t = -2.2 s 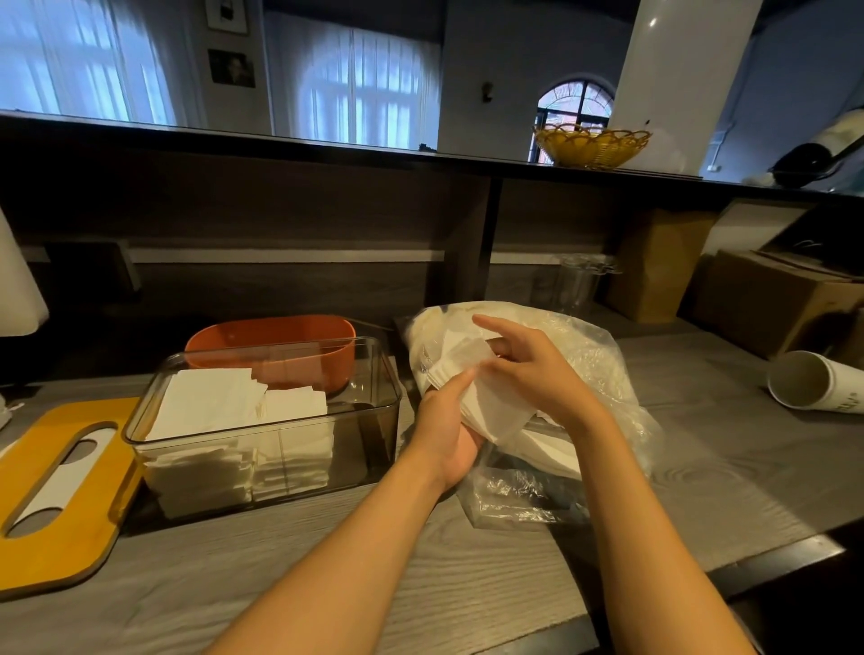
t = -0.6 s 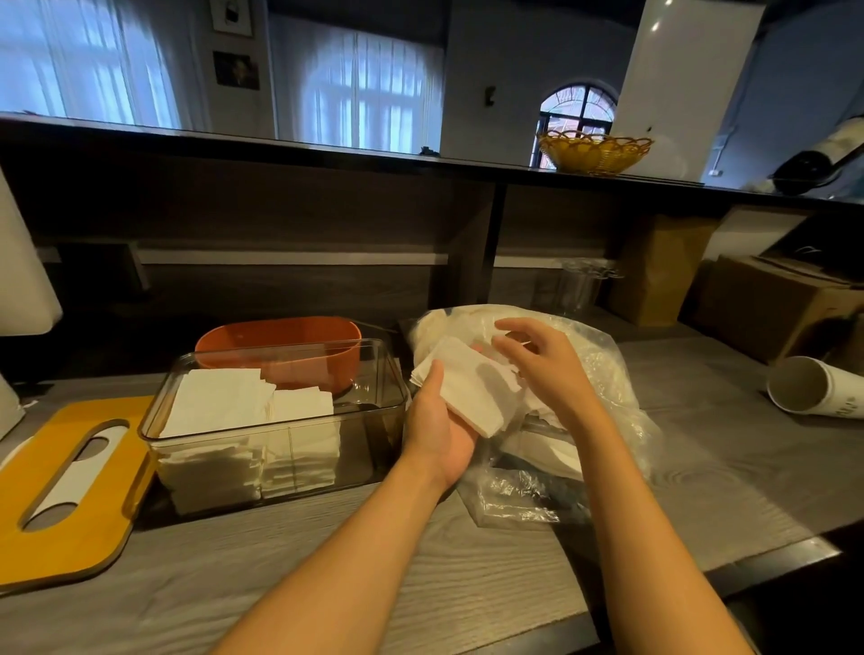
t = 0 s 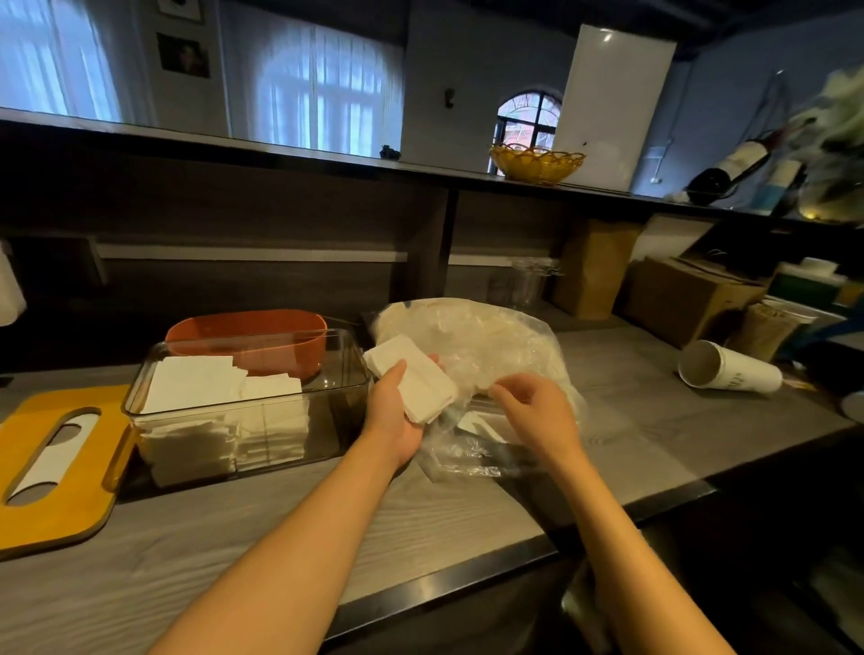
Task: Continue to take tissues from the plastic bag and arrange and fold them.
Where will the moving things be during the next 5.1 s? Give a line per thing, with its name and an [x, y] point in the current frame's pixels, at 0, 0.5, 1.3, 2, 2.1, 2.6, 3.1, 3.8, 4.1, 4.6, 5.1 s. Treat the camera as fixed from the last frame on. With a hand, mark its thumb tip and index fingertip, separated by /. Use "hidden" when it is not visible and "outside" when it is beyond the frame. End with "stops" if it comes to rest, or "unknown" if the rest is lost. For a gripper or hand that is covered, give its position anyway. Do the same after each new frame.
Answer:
stack of white tissues: [412, 378] [412, 376] [426, 371] [392, 393] [368, 413] [279, 484] [277, 494] [282, 501] [285, 498] [282, 517] [211, 506]
left hand: [407, 362]/[431, 360] [403, 362]/[431, 359] [426, 362]/[435, 358] [381, 383]/[381, 369] [348, 408]/[347, 389] [275, 466]/[268, 432] [246, 437]/[273, 437] [243, 439]/[265, 433] [244, 437]/[264, 438] [250, 442]/[275, 466] [154, 427]/[196, 455]
right hand: [491, 384]/[487, 386] [489, 401]/[497, 430] [435, 349]/[428, 342] [407, 404]/[420, 373] [387, 421]/[408, 380] [316, 472]/[307, 439] [319, 413]/[328, 416] [330, 430]/[323, 428] [329, 433]/[322, 431] [318, 423]/[305, 480] [245, 490]/[230, 449]

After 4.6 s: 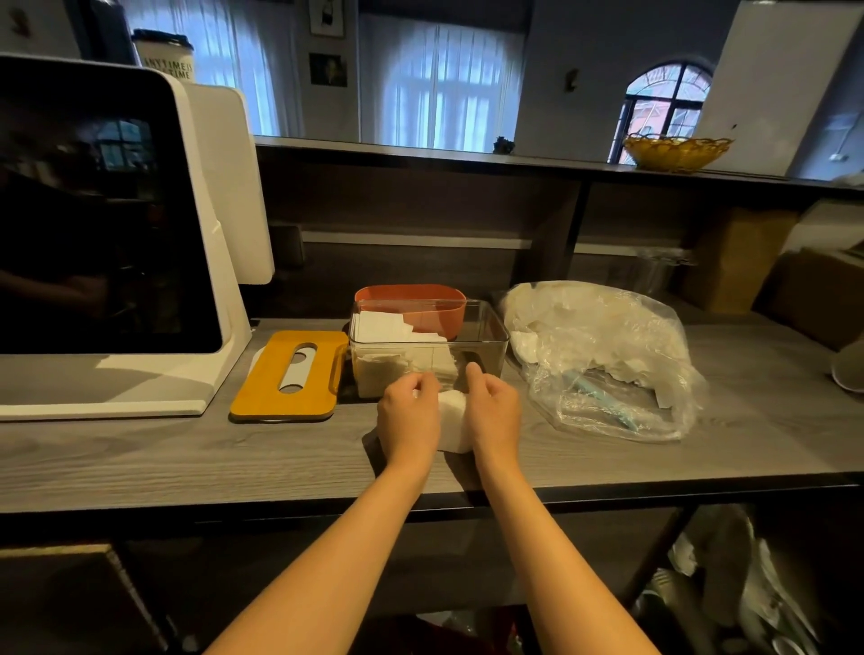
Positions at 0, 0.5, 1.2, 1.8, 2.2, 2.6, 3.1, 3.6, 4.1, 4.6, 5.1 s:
stack of white tissues: [452, 420] [414, 400] [479, 309] [472, 315] [472, 351] [472, 362] [470, 368] [470, 367] stops
left hand: [424, 372]/[438, 393] [369, 352]/[389, 376] [474, 295]/[475, 299] [464, 324]/[456, 316] [463, 350]/[456, 348] [459, 361]/[467, 348] [478, 318]/[465, 342] [461, 312]/[452, 335] [500, 260]/[515, 281] [592, 320]/[586, 323] [580, 330]/[565, 324]
right hand: [471, 365]/[461, 403] [425, 401]/[419, 370] [496, 282]/[499, 269] [518, 317]/[494, 324] [509, 322]/[485, 331] [514, 318]/[487, 331] [514, 319]/[487, 331] [521, 319]/[496, 327] [560, 292]/[534, 291] [647, 333]/[616, 349] [632, 286]/[611, 289]

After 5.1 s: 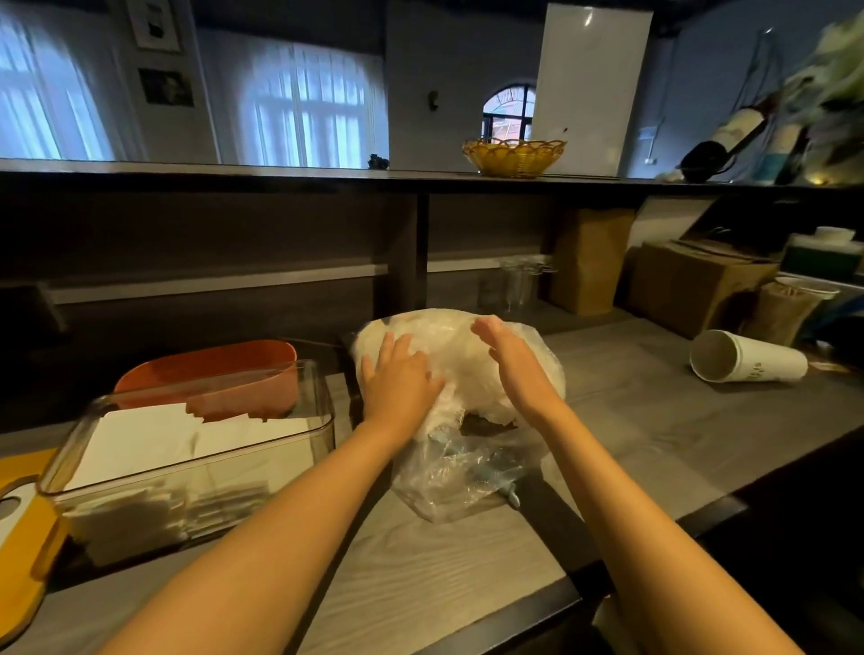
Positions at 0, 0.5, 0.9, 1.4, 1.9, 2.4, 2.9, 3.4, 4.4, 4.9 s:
clear plastic bag of tissues: [459, 400] [465, 405] [460, 405] [467, 394] [463, 392] [465, 405] [468, 413] [465, 412] [474, 419] [489, 409]
loose bunch of white tissues: hidden hidden hidden hidden hidden hidden hidden [481, 420] [470, 327] [392, 375]
left hand: [443, 372]/[428, 365] [422, 344]/[419, 358] [403, 339]/[411, 363] [386, 345]/[410, 362] [396, 356]/[403, 346] [409, 364]/[411, 346] [407, 360]/[418, 328] [454, 397]/[447, 373] [391, 354]/[410, 352] [377, 352]/[409, 352]
right hand: [487, 316]/[468, 318] [506, 320]/[478, 363] [486, 326]/[464, 366] [422, 326]/[423, 370] [426, 341]/[437, 370] [464, 335]/[474, 361] [490, 369]/[512, 349] [456, 395]/[488, 401] [477, 298]/[482, 285] [400, 350]/[407, 351]

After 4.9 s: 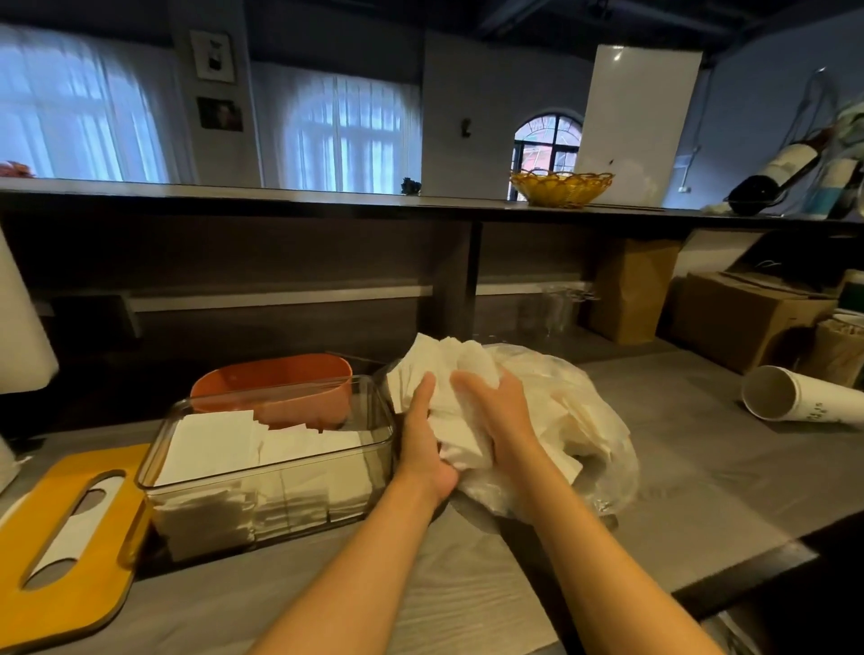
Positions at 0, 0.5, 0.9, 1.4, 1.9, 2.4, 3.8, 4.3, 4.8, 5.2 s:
loose bunch of white tissues: [445, 394] [430, 395] [425, 392] [426, 393] [436, 400] [432, 397] [437, 392] stops
left hand: [435, 372]/[462, 373] [450, 387]/[445, 384] [439, 386]/[441, 382] [440, 387]/[446, 386] [404, 381]/[440, 377] [457, 404]/[453, 392] [431, 379]/[458, 385] [414, 381]/[446, 387] [398, 381]/[439, 375] [439, 387]/[454, 388]
right hand: [455, 371]/[460, 372] [456, 365]/[459, 368] [445, 391]/[450, 359] [461, 378]/[467, 379] [478, 369]/[471, 347] [469, 385]/[470, 356] [454, 408]/[460, 368] [485, 393]/[482, 374] [472, 370]/[462, 374] [468, 377]/[452, 351]

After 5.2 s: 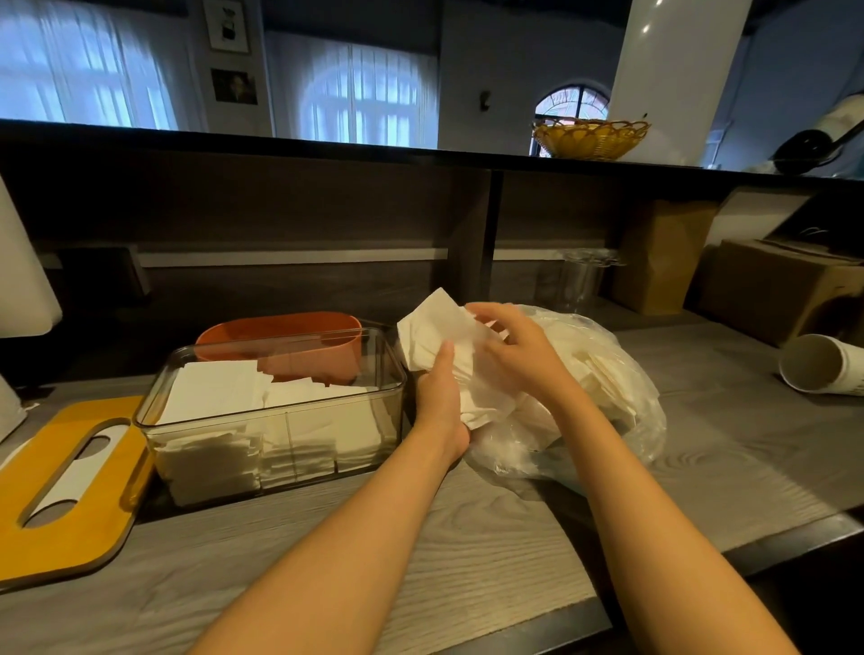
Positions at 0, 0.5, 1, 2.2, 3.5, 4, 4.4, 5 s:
loose bunch of white tissues: [454, 354] [442, 347] [441, 341] [453, 342] [464, 345] [475, 345] [465, 354] [467, 338]
left hand: [453, 343]/[469, 346] [415, 337]/[453, 335] [427, 339]/[436, 341] [463, 345]/[463, 339] [441, 337]/[462, 336] [410, 337]/[458, 334] [406, 339]/[456, 331] [404, 335]/[455, 328]
right hand: [484, 334]/[467, 307] [462, 353]/[480, 336] [524, 306]/[530, 295] [548, 284]/[554, 271] [504, 332]/[508, 329] [497, 324]/[479, 280] [470, 360]/[445, 324] [470, 314]/[466, 289]

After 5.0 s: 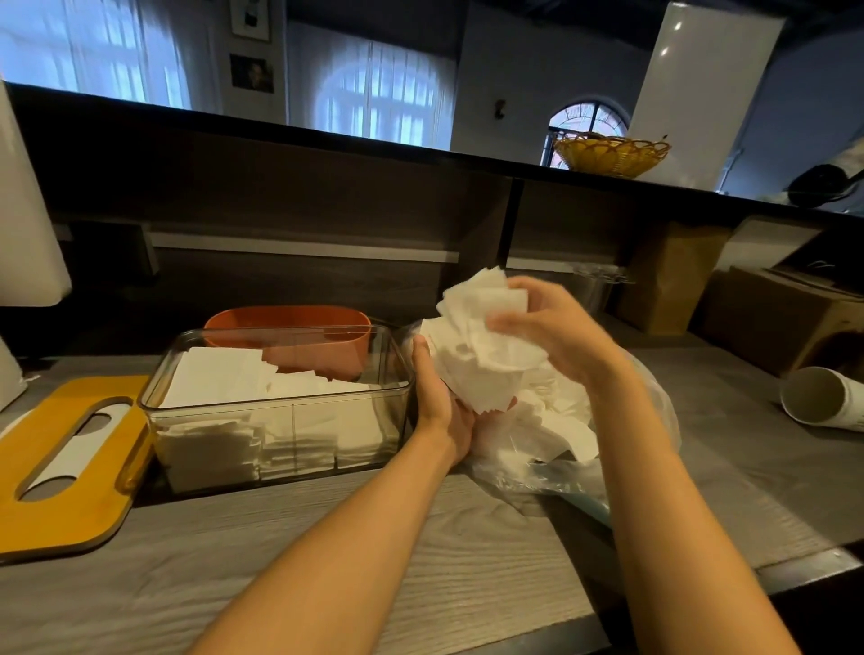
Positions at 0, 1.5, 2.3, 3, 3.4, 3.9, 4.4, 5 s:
loose bunch of white tissues: [478, 344] [487, 335] [464, 350] [485, 350] [493, 351] [465, 351] [465, 350] [457, 350]
left hand: [415, 337]/[465, 334] [446, 336]/[471, 331] [463, 345]/[484, 342] [443, 336]/[476, 338] [444, 335]/[477, 336] [431, 335]/[460, 331] [467, 342]/[478, 336] [451, 350]/[463, 341]
right hand: [484, 321]/[482, 295] [487, 328]/[502, 286] [468, 349]/[474, 316] [549, 288]/[546, 278] [533, 302]/[534, 290] [497, 326]/[503, 309] [477, 324]/[474, 312] [526, 304]/[520, 287]

